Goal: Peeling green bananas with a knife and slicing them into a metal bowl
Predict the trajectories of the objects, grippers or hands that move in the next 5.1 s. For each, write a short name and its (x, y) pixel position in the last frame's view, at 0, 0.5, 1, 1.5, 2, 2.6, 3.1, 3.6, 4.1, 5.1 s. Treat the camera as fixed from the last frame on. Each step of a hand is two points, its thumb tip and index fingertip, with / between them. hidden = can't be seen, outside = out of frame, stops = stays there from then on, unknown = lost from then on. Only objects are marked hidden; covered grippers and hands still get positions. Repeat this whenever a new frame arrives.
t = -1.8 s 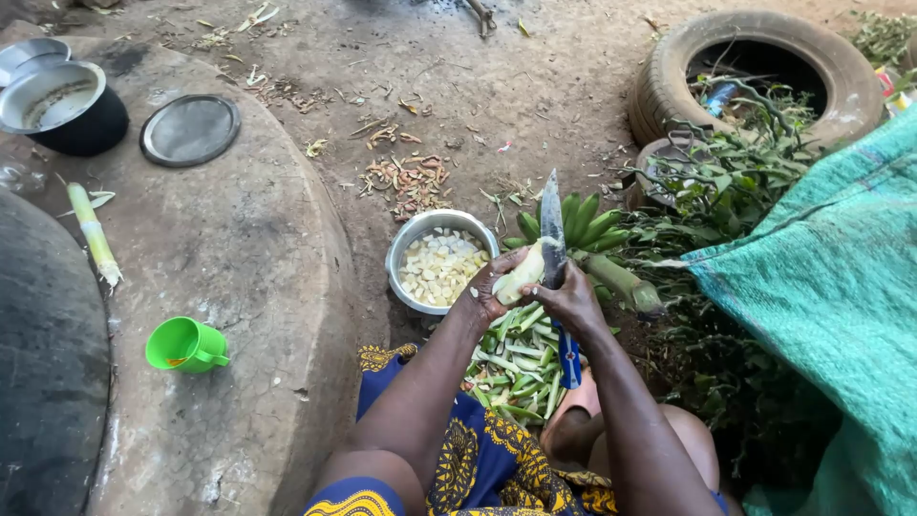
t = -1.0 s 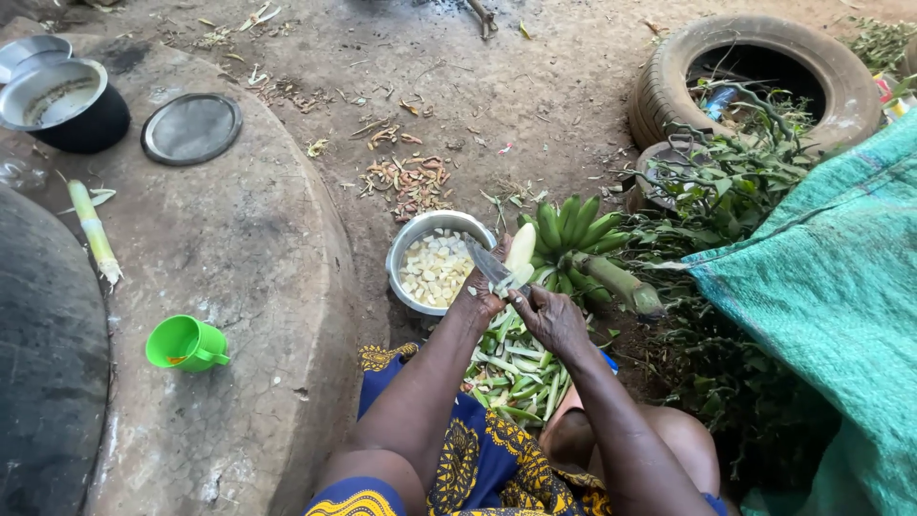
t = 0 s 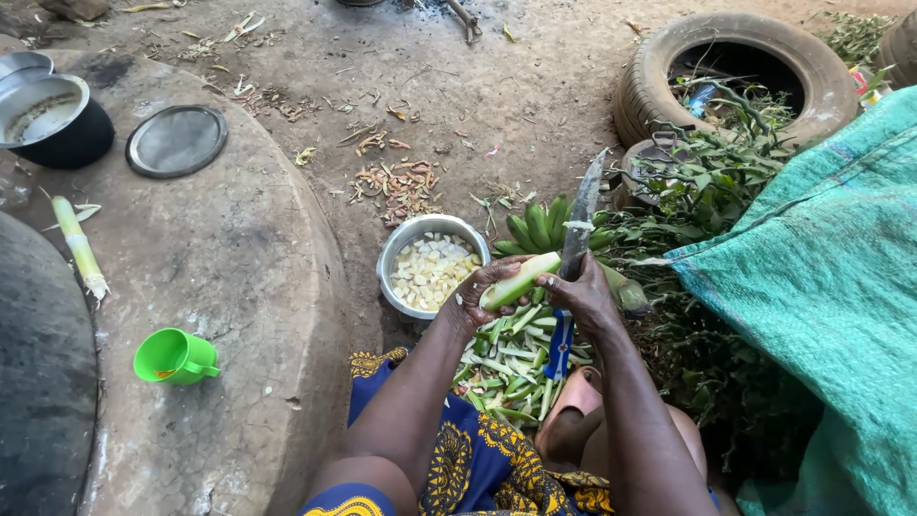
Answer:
knife with blue handle: (572, 261) (552, 272) (532, 281) (502, 283) (500, 279) (567, 261) (549, 271) (526, 285) (487, 286) (580, 299)
partly peeled green banana: (520, 281) (513, 283) (516, 273) (515, 264) (503, 252) (518, 279) (515, 280) (515, 273) (510, 261) (506, 264)
left hand: (512, 265)/(530, 258) (513, 267)/(525, 256) (512, 260)/(516, 248) (514, 250)/(520, 242) (492, 241)/(498, 230) (511, 256)/(531, 247) (515, 256)/(528, 243) (514, 256)/(521, 244) (505, 242)/(517, 231) (498, 246)/(510, 238)
right hand: (535, 273)/(561, 267) (533, 269)/(540, 290) (510, 289)/(525, 293) (497, 301)/(517, 296) (503, 285)/(512, 315) (533, 269)/(559, 265) (532, 269)/(539, 285) (504, 294)/(524, 302) (491, 308)/(507, 312) (557, 286)/(553, 272)

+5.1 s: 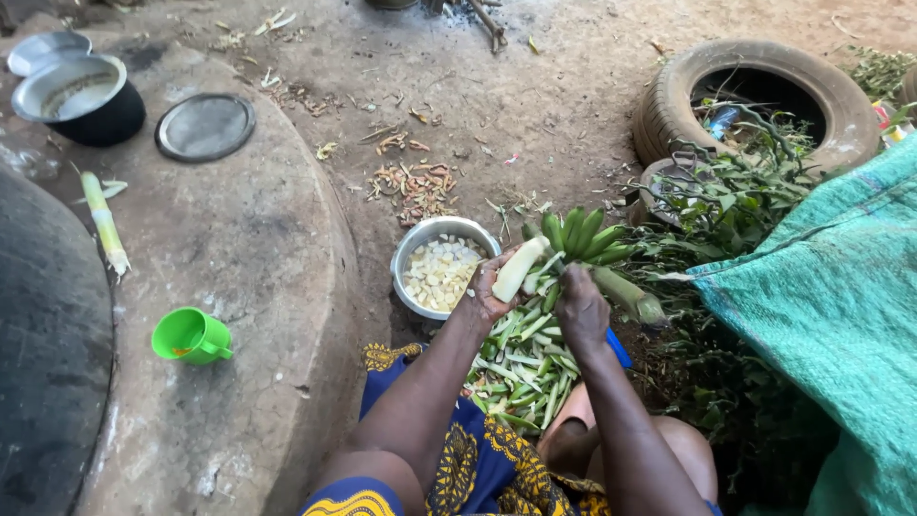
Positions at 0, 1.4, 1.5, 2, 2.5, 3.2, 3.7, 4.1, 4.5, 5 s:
knife with blue handle: (590, 308) (565, 337) (573, 331) (552, 282) (512, 299) (451, 302) (436, 343) (455, 346) (474, 308) (475, 305)
partly peeled green banana: (519, 268) (495, 263) (478, 252) (404, 296) (422, 316) (436, 305) (441, 313) (429, 318) (432, 305) (433, 303)
left hand: (512, 250)/(524, 243) (487, 243)/(499, 245) (470, 229)/(473, 229) (394, 270)/(405, 274) (414, 305)/(421, 296) (434, 302)/(433, 295) (443, 307)/(440, 300) (432, 313)/(430, 305) (429, 295)/(434, 284) (427, 293)/(434, 286)
right hand: (568, 293)/(566, 280) (533, 321)/(526, 316) (552, 304)/(547, 301) (561, 308)/(558, 298) (505, 299)/(506, 305) (436, 304)/(446, 309) (419, 335)/(435, 353) (442, 346)/(450, 351) (476, 316)/(470, 303) (476, 309)/(468, 291)

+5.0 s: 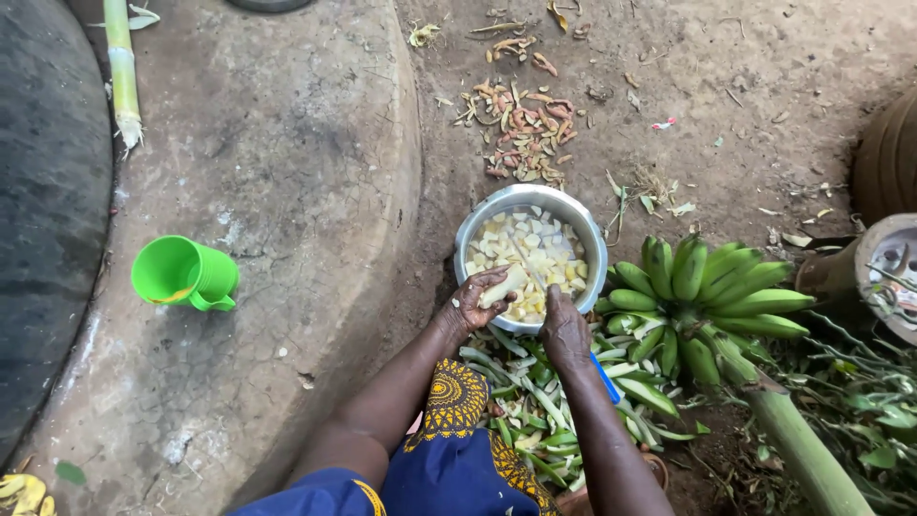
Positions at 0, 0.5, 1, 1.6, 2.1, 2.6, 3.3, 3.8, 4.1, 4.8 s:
knife with blue handle: (553, 310) (544, 308) (541, 309) (533, 313) (523, 318) (573, 321) (643, 381) (677, 366) (727, 372) (709, 388)
green banana: hidden hidden hidden hidden hidden hidden hidden (640, 361) (675, 383) (631, 321)
left hand: (500, 276)/(509, 266) (509, 280)/(518, 263) (496, 283)/(517, 259) (501, 288)/(521, 257) (465, 253)/(524, 258) (492, 226)/(507, 235) (470, 315)/(466, 299) (616, 296)/(623, 262) (641, 377)/(688, 342) (630, 302)/(635, 311)
right hand: (552, 316)/(550, 288) (543, 315)/(541, 292) (540, 313)/(540, 293) (530, 315)/(528, 304) (523, 323)/(517, 304) (567, 335)/(571, 318) (621, 401)/(644, 396) (644, 374)/(657, 386) (685, 401)/(711, 404) (732, 367)/(733, 367)

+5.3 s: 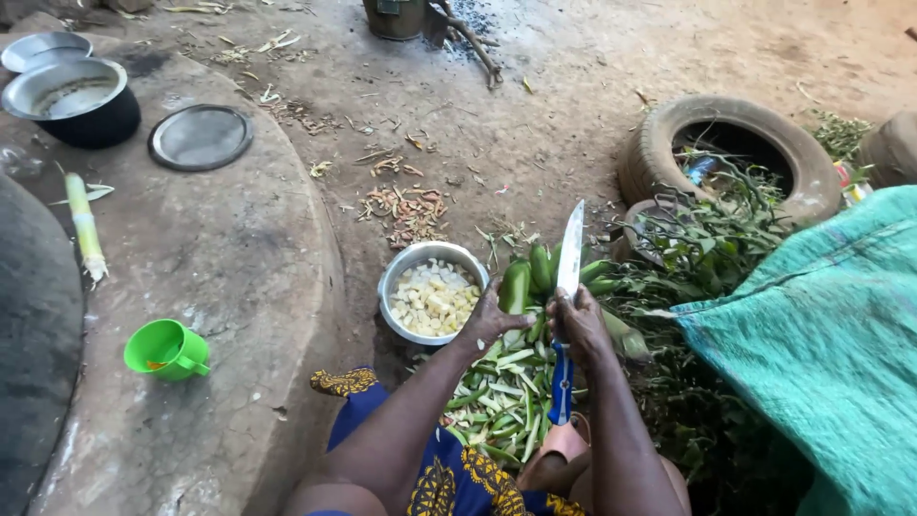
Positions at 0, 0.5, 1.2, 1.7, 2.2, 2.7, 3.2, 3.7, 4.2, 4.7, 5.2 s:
knife with blue handle: (565, 304) (561, 302) (566, 300) (566, 299) (568, 307) (562, 308) (542, 315) (522, 317) (511, 320) (539, 307) (559, 306)
green banana: (514, 290) (527, 302) (534, 293) (539, 292) (533, 318) (531, 320) (521, 317) (519, 305) (517, 299) (520, 305) (531, 292)
left hand: (545, 323)/(522, 282) (530, 324)/(526, 287) (518, 311)/(525, 278) (533, 310)/(531, 278) (533, 306)/(538, 289) (533, 290)/(546, 277) (534, 316)/(532, 308) (521, 279)/(533, 266) (516, 278)/(514, 260) (514, 283)/(511, 274) (525, 280)/(501, 271)
right hand: (560, 289)/(565, 288) (530, 303)/(553, 302) (539, 295)/(554, 307) (535, 298)/(556, 313) (562, 289)/(558, 312) (530, 314)/(551, 316) (530, 309)/(539, 335) (503, 335)/(526, 339) (507, 330)/(530, 349) (514, 334)/(544, 321) (542, 309)/(550, 314)

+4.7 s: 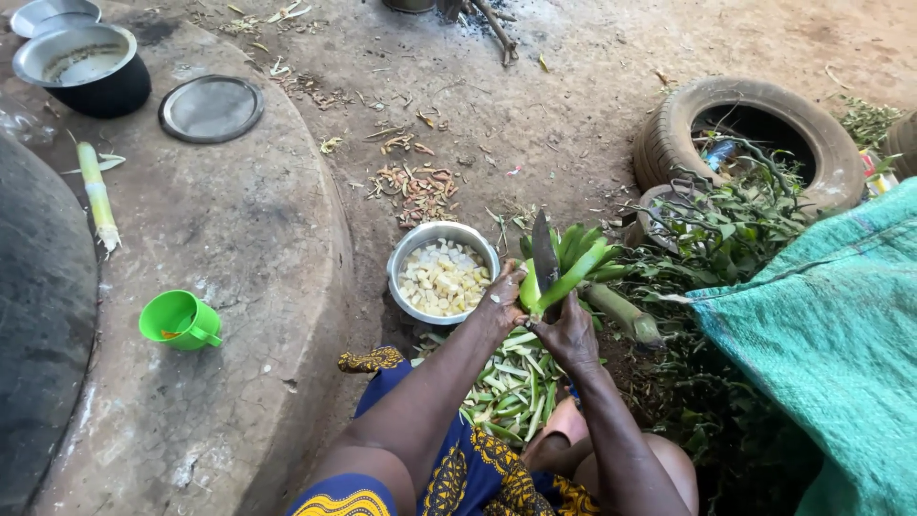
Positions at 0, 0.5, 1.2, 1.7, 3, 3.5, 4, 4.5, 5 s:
knife with blue handle: (550, 291) (570, 290) (594, 292) (580, 296) (529, 306) (593, 293) (588, 295) (570, 295) (572, 293)
green banana: (530, 290) (541, 277) (564, 279) (545, 294) (537, 284) (543, 294) stops
left hand: (524, 267)/(522, 258) (535, 264)/(511, 255) (559, 293)/(549, 272) (536, 277)/(554, 269) (533, 273)/(534, 270) (549, 289)/(551, 273) (552, 300)/(556, 279) (554, 289)/(552, 268) (540, 276)/(547, 269)
right hand: (524, 318)/(554, 305) (552, 293)/(560, 298) (581, 284)/(580, 306) (576, 281)/(569, 314) (539, 305)/(535, 346) (563, 293)/(582, 295) (559, 296)/(575, 298) (567, 281)/(565, 311) (540, 302)/(561, 305)

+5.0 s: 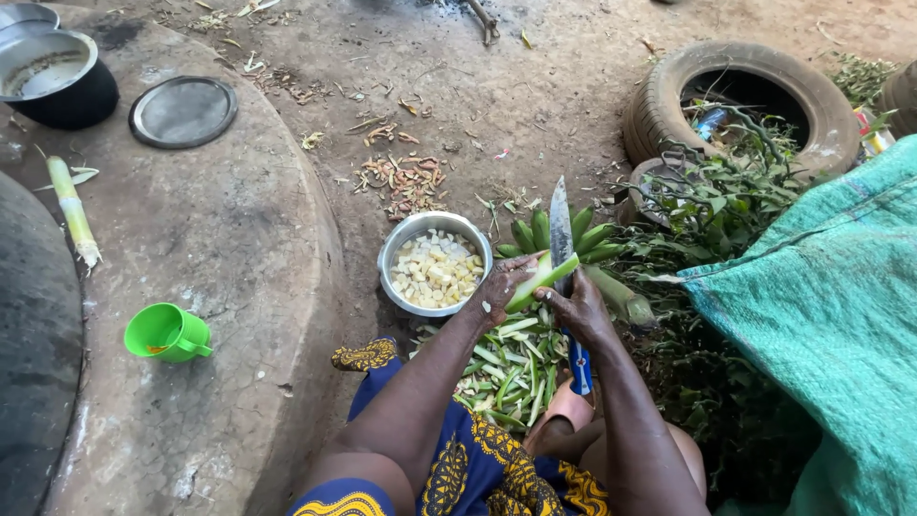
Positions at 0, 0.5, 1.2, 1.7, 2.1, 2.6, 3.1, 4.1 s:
knife with blue handle: (566, 280) (543, 288) (521, 290) (580, 275) (588, 271) (572, 278) (554, 287) (583, 274)
green banana: (533, 282) (534, 272) (534, 258) (531, 264) (539, 280) stops
left hand: (533, 264)/(540, 256) (527, 266)/(534, 254) (523, 250)/(531, 244) (523, 241)/(533, 248) (539, 265)/(548, 265) stops
right hand: (534, 291)/(556, 292) (533, 289)/(543, 309) (515, 301)/(533, 300) (584, 253)/(568, 289) (546, 285)/(569, 276) (554, 275)/(562, 294) (530, 291)/(550, 299) (549, 277)/(569, 277)

